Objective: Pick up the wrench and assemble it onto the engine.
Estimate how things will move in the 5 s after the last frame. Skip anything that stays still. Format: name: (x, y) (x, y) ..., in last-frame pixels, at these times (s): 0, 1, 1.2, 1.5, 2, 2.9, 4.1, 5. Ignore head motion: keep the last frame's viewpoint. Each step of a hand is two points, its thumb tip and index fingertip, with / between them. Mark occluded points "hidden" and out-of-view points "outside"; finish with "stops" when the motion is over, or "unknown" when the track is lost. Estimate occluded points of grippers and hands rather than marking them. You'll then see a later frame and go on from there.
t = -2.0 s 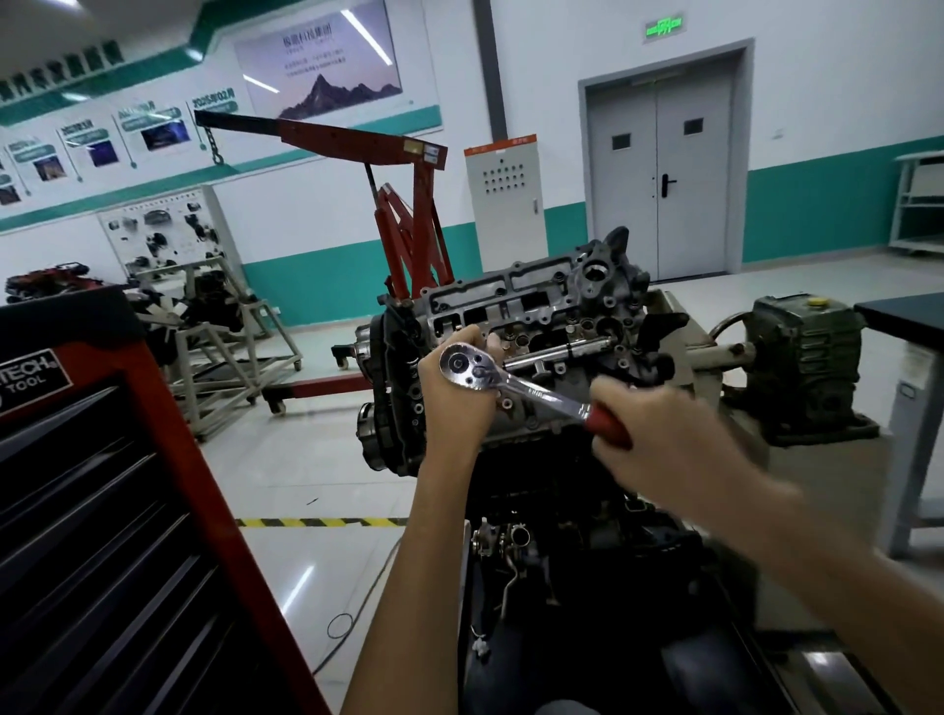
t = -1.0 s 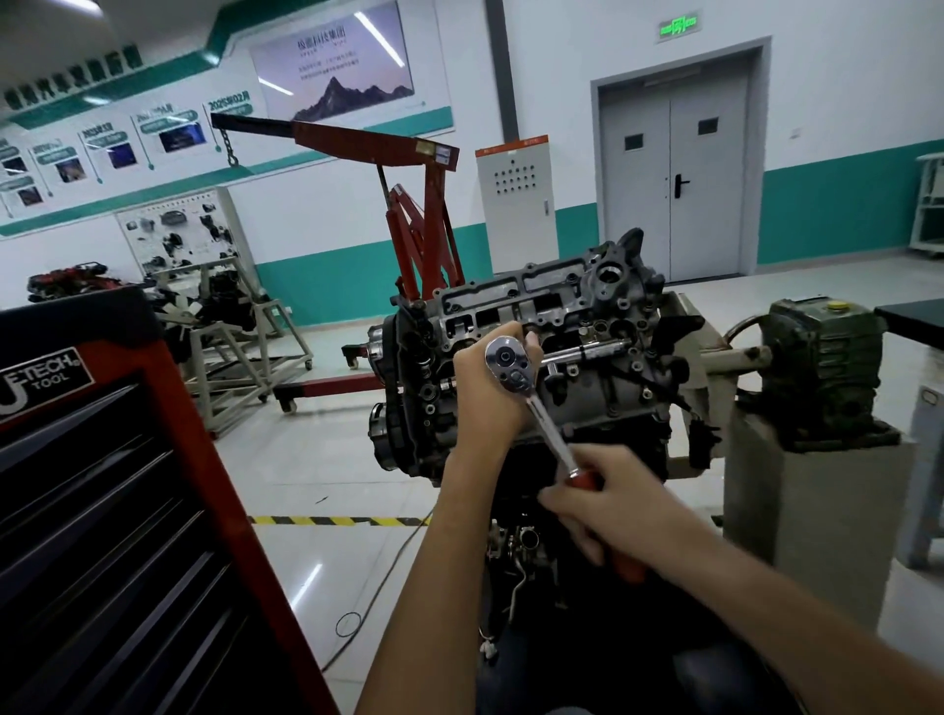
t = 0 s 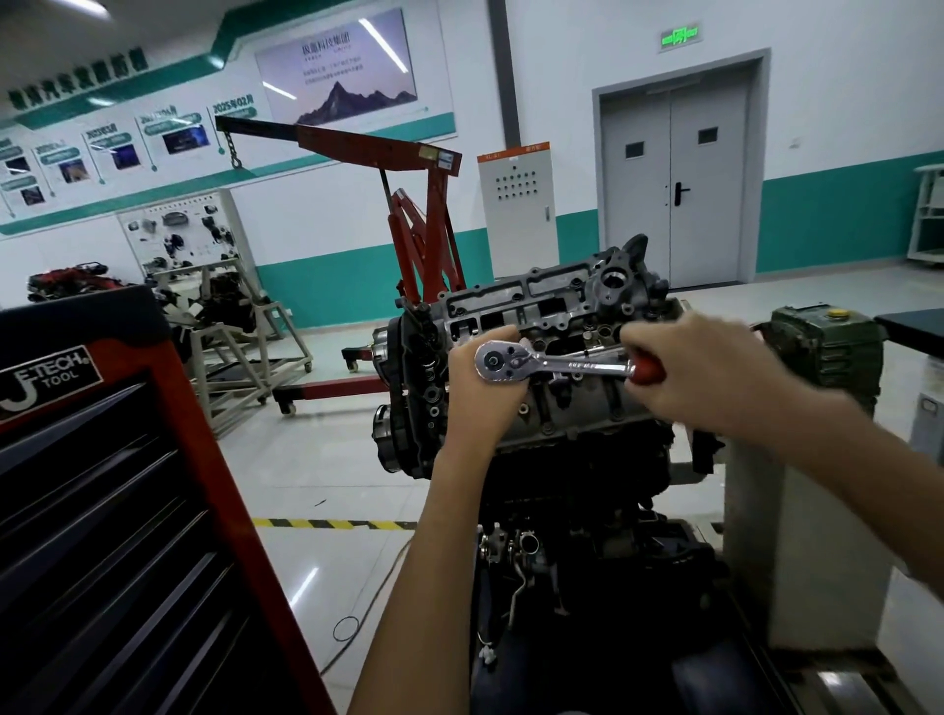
chrome ratchet wrench with red handle: (587, 367) (531, 461) (564, 424) (568, 398) (591, 362) (563, 406) (591, 353) (558, 432)
left hand: (526, 347)/(514, 374) (525, 341)/(533, 350) (525, 342)/(516, 371) (517, 342)/(503, 374) (527, 348)/(510, 374) (517, 346)/(499, 380) (530, 353)/(520, 371) (531, 338)/(521, 375)
right hand: (627, 377)/(637, 372) (495, 536)/(517, 544) (584, 478)/(608, 483) (602, 428)/(614, 422) (628, 373)/(636, 356) (600, 444)/(613, 442) (630, 353)/(644, 349) (562, 486)/(586, 489)

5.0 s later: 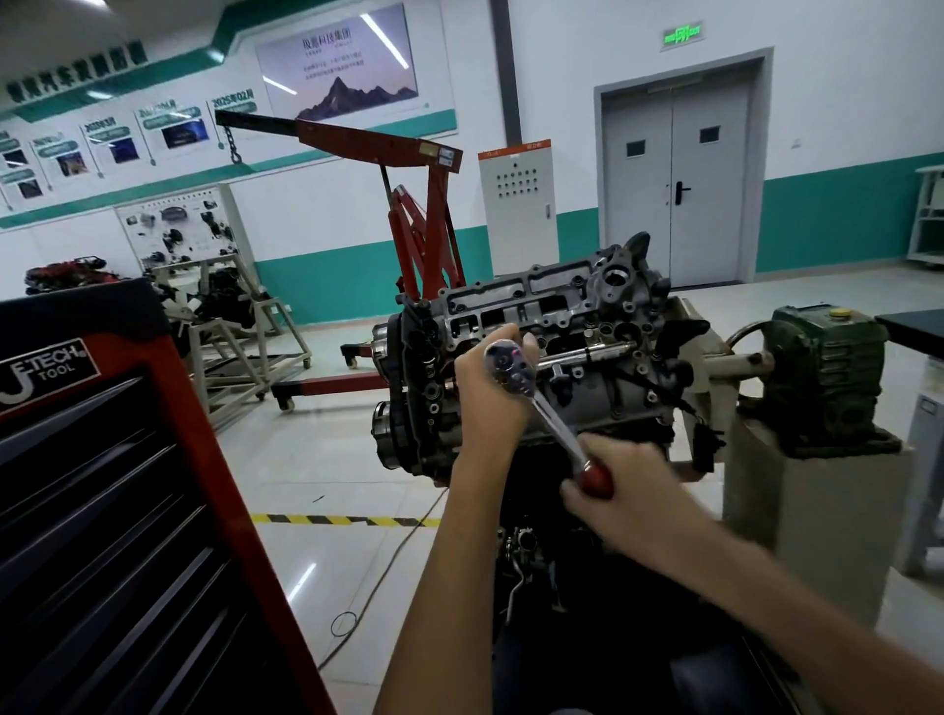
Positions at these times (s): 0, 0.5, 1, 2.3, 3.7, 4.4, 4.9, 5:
chrome ratchet wrench with red handle: (559, 429) (589, 364) (567, 400) (545, 436) (544, 437) (549, 429) (548, 440) (541, 446)
left hand: (533, 334)/(522, 371) (527, 347)/(511, 376) (523, 342)/(507, 373) (528, 339)/(510, 372) (527, 337)/(527, 367) (526, 337)/(515, 370) (534, 340)/(552, 353) (543, 339)/(550, 366)
right hand: (563, 483)/(587, 486) (636, 365)/(645, 361) (602, 430)/(610, 426) (554, 501)/(559, 498) (546, 504)/(554, 493) (565, 501)/(577, 496) (544, 513)/(569, 513) (527, 526)/(544, 527)

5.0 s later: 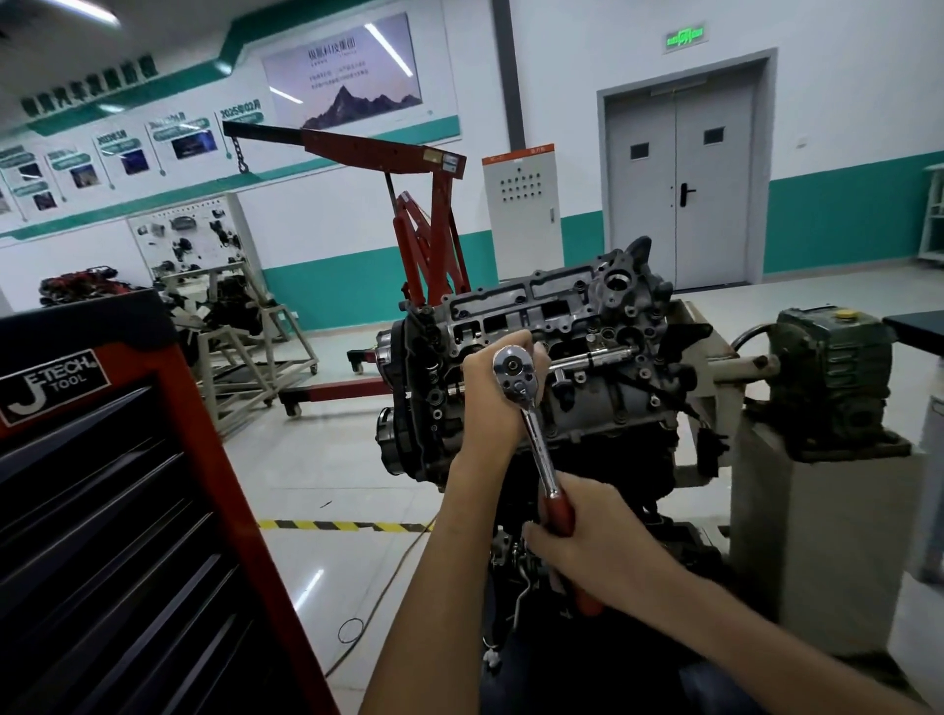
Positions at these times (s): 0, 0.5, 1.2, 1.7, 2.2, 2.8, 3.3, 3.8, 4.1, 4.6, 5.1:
chrome ratchet wrench with red handle: (541, 453) (576, 413) (568, 404) (595, 361) (548, 443) (547, 452) (569, 411) (598, 357) (537, 449) (583, 382) (585, 392)
left hand: (543, 346)/(549, 373) (533, 343)/(526, 367) (520, 349)/(504, 381) (533, 358)/(525, 370) (532, 341)/(535, 365) (550, 342)/(536, 376) (523, 339)/(515, 369) (534, 345)/(527, 368) (515, 342)/(518, 356) (528, 346)/(511, 378) (532, 342)/(522, 368)
right hand: (528, 532)/(545, 533) (608, 456)/(613, 453) (610, 437)/(616, 432) (643, 374)/(642, 366) (555, 508)/(558, 508) (525, 521)/(544, 527) (605, 453)/(603, 450) (650, 372)/(644, 370) (536, 516)/(551, 513) (636, 403)/(624, 397) (634, 441)/(619, 437)

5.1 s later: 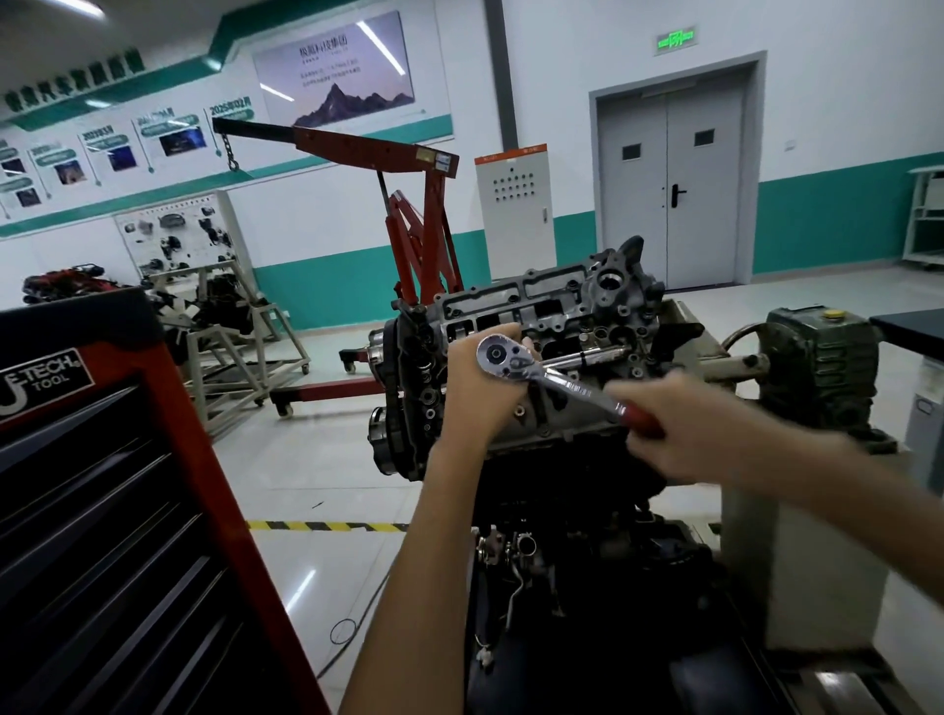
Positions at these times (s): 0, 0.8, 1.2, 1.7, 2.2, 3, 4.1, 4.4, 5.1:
chrome ratchet wrench with red handle: (578, 391) (584, 353) (515, 449) (557, 424) (584, 359) (572, 378) (559, 422) (564, 387) (575, 406)
left hand: (525, 340)/(515, 366) (522, 352)/(504, 376) (515, 339)/(501, 377) (528, 342)/(514, 378) (529, 356)/(511, 380) (518, 344)/(509, 375) (526, 349)/(505, 378) (510, 345)/(498, 378) (523, 345)/(508, 381)
right hand: (627, 440)/(612, 436) (631, 363)/(641, 345) (512, 533)/(533, 526) (572, 485)/(589, 479) (628, 356)/(631, 343) (608, 389)/(614, 382) (580, 480)/(587, 479) (606, 403)/(615, 398) (612, 436)/(616, 435)

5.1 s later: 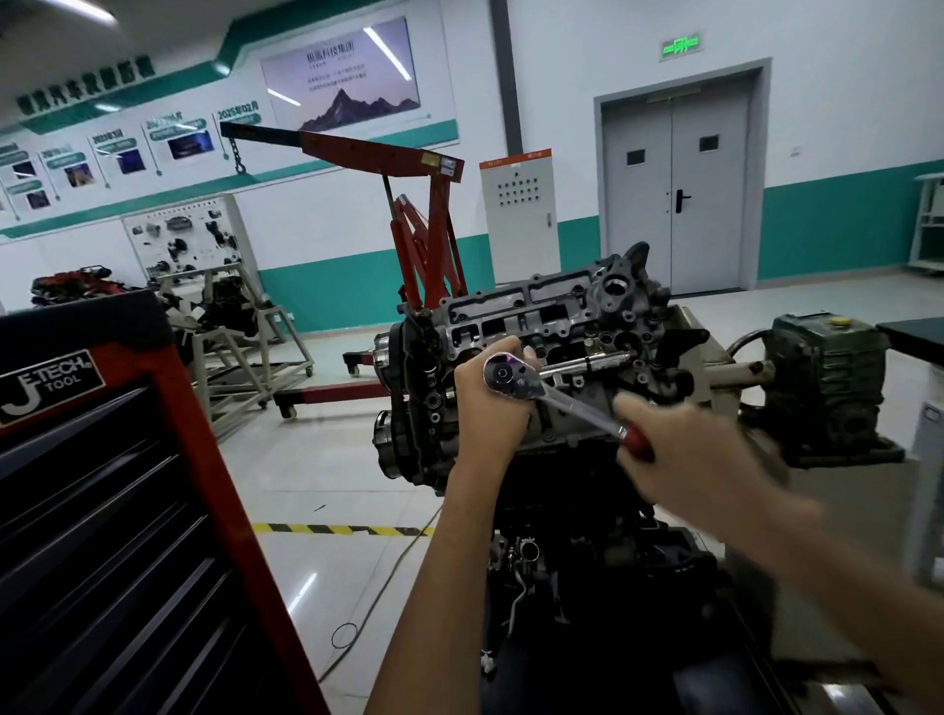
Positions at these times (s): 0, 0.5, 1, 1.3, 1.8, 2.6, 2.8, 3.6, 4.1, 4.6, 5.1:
chrome ratchet wrench with red handle: (581, 411) (580, 382) (527, 451) (595, 378) (575, 421) (592, 373) (571, 425) (527, 457) (583, 391) (583, 376) (541, 445)
left hand: (529, 350)/(515, 386) (525, 359)/(510, 378) (516, 351)/(500, 384) (538, 357)/(516, 384) (535, 349)/(528, 372) (533, 359)/(519, 384) (532, 343)/(523, 377) (531, 341)/(518, 375) (530, 344)/(523, 377) (527, 349)/(520, 361) (526, 349)/(507, 384)
right hand: (618, 442)/(622, 441) (628, 413)/(621, 414) (541, 521)/(553, 520) (647, 396)/(646, 387) (604, 481)/(616, 481) (642, 391)/(640, 390) (600, 473)/(603, 468) (512, 541)/(536, 536) (619, 420)/(635, 416) (625, 394)/(632, 387) (554, 506)/(568, 505)

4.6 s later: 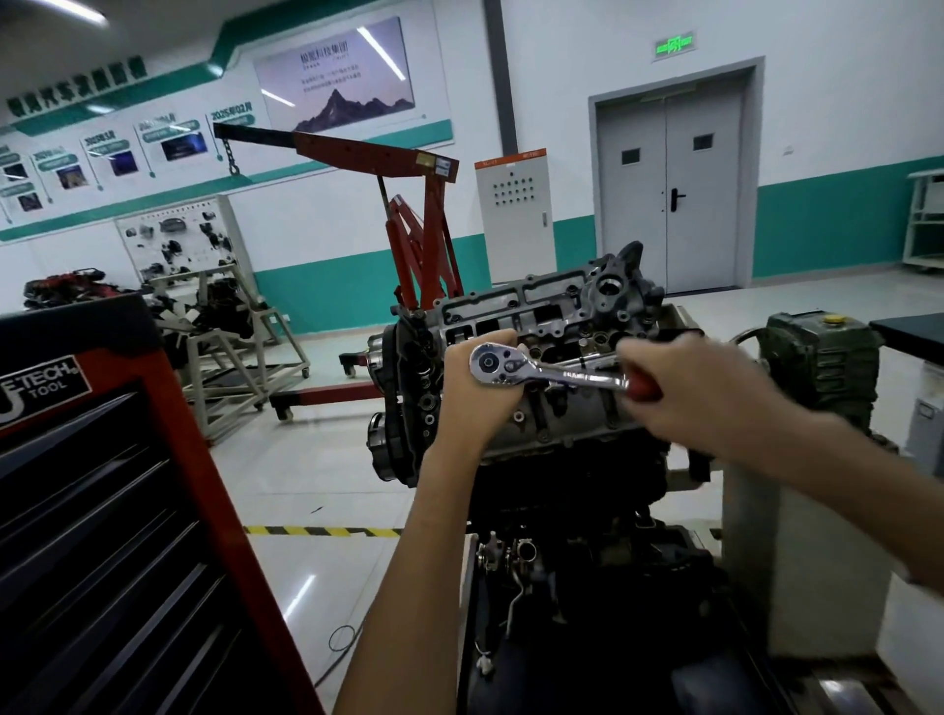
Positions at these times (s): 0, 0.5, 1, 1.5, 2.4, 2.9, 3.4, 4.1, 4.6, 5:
chrome ratchet wrench with red handle: (577, 377) (535, 447) (532, 453) (568, 391) (502, 460) (574, 386) (567, 377) (559, 378) (496, 458) (569, 385)
left hand: (520, 350)/(512, 362) (519, 350)/(500, 385) (520, 346)/(518, 373) (513, 353)/(504, 388) (505, 349)/(504, 376) (519, 350)/(506, 383) (516, 348)/(510, 371) (504, 353)/(492, 376) (487, 351)/(485, 383) (511, 347)/(501, 378)
right hand: (619, 395)/(626, 388) (548, 509)/(562, 507) (524, 527)/(543, 527) (611, 398)/(617, 387) (493, 535)/(487, 525) (622, 390)/(621, 382) (613, 395)/(611, 381) (606, 387)/(610, 374) (509, 530)/(520, 519) (616, 397)/(618, 385)

